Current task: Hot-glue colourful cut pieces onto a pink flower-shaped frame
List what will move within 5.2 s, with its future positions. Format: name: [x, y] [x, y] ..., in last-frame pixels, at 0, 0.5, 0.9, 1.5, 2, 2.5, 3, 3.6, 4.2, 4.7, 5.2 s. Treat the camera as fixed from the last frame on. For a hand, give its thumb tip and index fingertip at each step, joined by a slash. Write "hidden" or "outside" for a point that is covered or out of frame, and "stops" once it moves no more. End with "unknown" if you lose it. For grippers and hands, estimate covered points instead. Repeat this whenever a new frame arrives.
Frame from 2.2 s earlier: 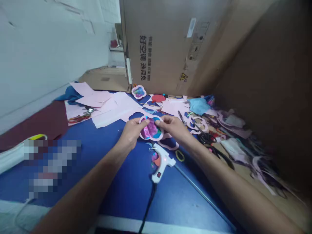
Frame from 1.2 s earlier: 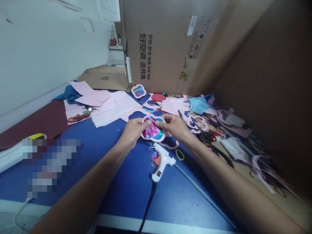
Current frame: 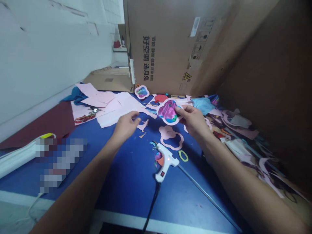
pink flower frame with shiny multicoloured fabric: [169, 112] [170, 114] [170, 114] [171, 114] [171, 114] [164, 117] [150, 123] [148, 123] [150, 125] stops
pink sheet offcut with curved cutout: [136, 112] [136, 112] [131, 115] [128, 112] [108, 108] stops
left hand: [140, 119]/[141, 116] [130, 125]/[133, 127] [123, 117]/[121, 117] [117, 110]/[119, 109] [144, 132]/[151, 128] [154, 112]/[153, 114] [148, 121]/[148, 116] [141, 121]/[147, 124] [147, 127]/[151, 128] stops
right hand: [173, 108]/[178, 113] [175, 109]/[179, 115] [175, 109]/[179, 114] [176, 109]/[179, 114] [177, 108]/[181, 115] [168, 113]/[173, 117] [154, 118]/[159, 118] [149, 123]/[153, 120] [156, 117]/[159, 115] stops

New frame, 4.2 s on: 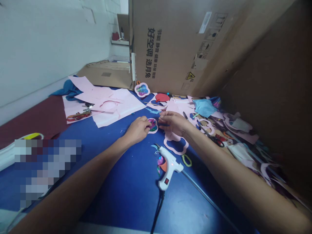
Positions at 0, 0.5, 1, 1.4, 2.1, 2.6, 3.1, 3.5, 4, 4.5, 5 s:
white hot glue gun: [171, 164] [171, 164] [171, 164] [171, 164] [171, 164] [171, 164] [171, 164] [171, 164] [169, 162] [177, 161] [191, 163]
left hand: [148, 127]/[152, 128] [150, 129]/[153, 129] [150, 129]/[153, 129] [152, 130]/[153, 129] [150, 127]/[152, 128] [143, 123]/[148, 122] [147, 129]/[151, 131] [149, 127]/[150, 130] stops
right hand: [158, 118]/[161, 115] [160, 118]/[162, 115] [160, 116]/[162, 115] [160, 115]/[162, 114] [160, 127]/[154, 124] [158, 127]/[151, 128] [156, 127]/[152, 127] [157, 126]/[151, 125] [164, 170]/[172, 173] [174, 175]/[181, 174] [195, 166]/[187, 166]

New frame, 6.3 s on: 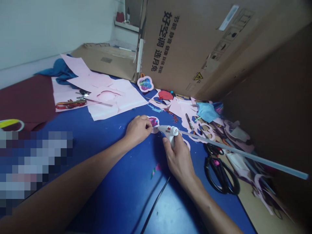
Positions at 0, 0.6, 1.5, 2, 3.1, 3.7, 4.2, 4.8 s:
white hot glue gun: [171, 133] [170, 134] [170, 134] [169, 134] [181, 166] [177, 173] stops
right hand: [165, 138]/[168, 142] [165, 139]/[166, 141] [165, 139]/[165, 141] [163, 141]/[164, 141] [180, 169]/[172, 178] [190, 151]/[174, 137] [166, 134]/[156, 126] [167, 132]/[158, 125]

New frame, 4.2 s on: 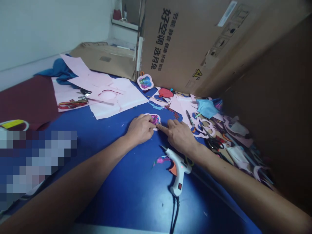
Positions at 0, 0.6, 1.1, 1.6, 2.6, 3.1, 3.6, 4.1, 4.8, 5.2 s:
white hot glue gun: [179, 168] [179, 168] [179, 168] [179, 168] [179, 168] [179, 168] [178, 165] [177, 160] [181, 156] [187, 156]
small light blue scrap: hidden hidden hidden hidden hidden hidden hidden [163, 146] [167, 144] [142, 118]
left hand: [151, 128]/[155, 130] [151, 128]/[155, 130] [148, 126]/[154, 124] [152, 136]/[153, 128] [152, 136]/[153, 129] [145, 131]/[153, 126] [150, 133]/[153, 131] [151, 136]/[150, 140] [165, 144]/[167, 149] [141, 119]/[139, 125]
right hand: [167, 131]/[157, 123] [168, 129]/[159, 122] [167, 129]/[158, 124] [166, 128]/[158, 122] [168, 130]/[159, 124] [176, 127]/[171, 122] [184, 172]/[186, 175] [179, 177]/[182, 174] [179, 174]/[185, 174] [185, 174]/[191, 174]

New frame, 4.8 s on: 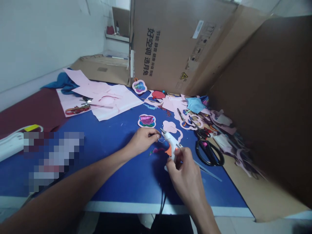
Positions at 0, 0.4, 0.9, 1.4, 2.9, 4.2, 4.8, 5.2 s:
white hot glue gun: [172, 144] [177, 143] [178, 142] [185, 144] [187, 145] [186, 145] [182, 139] [177, 134]
small light blue scrap: [160, 136] [137, 117] [122, 119] [120, 117] stops
left hand: [158, 136]/[160, 140] [137, 117]/[136, 123] [122, 111]/[122, 114] [143, 129]/[153, 125] [153, 135]/[152, 128] [137, 124]/[144, 125] [139, 129]/[143, 131] [140, 130]/[146, 131]
right hand: [170, 157]/[175, 157] [175, 156]/[180, 156] [176, 154]/[183, 155] [179, 154]/[177, 149] [182, 154]/[179, 148] [181, 155]/[178, 152] [174, 149]/[175, 145] [170, 140]/[169, 139]

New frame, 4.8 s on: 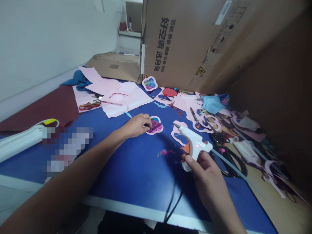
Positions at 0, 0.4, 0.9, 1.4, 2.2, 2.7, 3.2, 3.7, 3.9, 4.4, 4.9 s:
white hot glue gun: [195, 142] [188, 137] [180, 132] [179, 133] [177, 132] [165, 125] [166, 124] [167, 124] [168, 124] [171, 124] [173, 125]
left hand: [147, 128]/[151, 130] [148, 129]/[154, 130] [149, 129]/[158, 131] [148, 131]/[152, 130] [148, 127]/[151, 130] [147, 126]/[151, 129] [148, 132]/[152, 130] [149, 132]/[150, 132] [146, 125]/[153, 126] [152, 132]/[158, 128] [154, 135]/[158, 130]
right hand: [185, 154]/[186, 148] [181, 143]/[180, 141] [172, 136]/[171, 135] [172, 138]/[171, 137] [171, 137]/[171, 135] [160, 127]/[161, 127] [162, 127]/[163, 127] [163, 126]/[164, 127] [163, 127]/[164, 127] [165, 126]/[166, 127] [167, 126]/[167, 127]

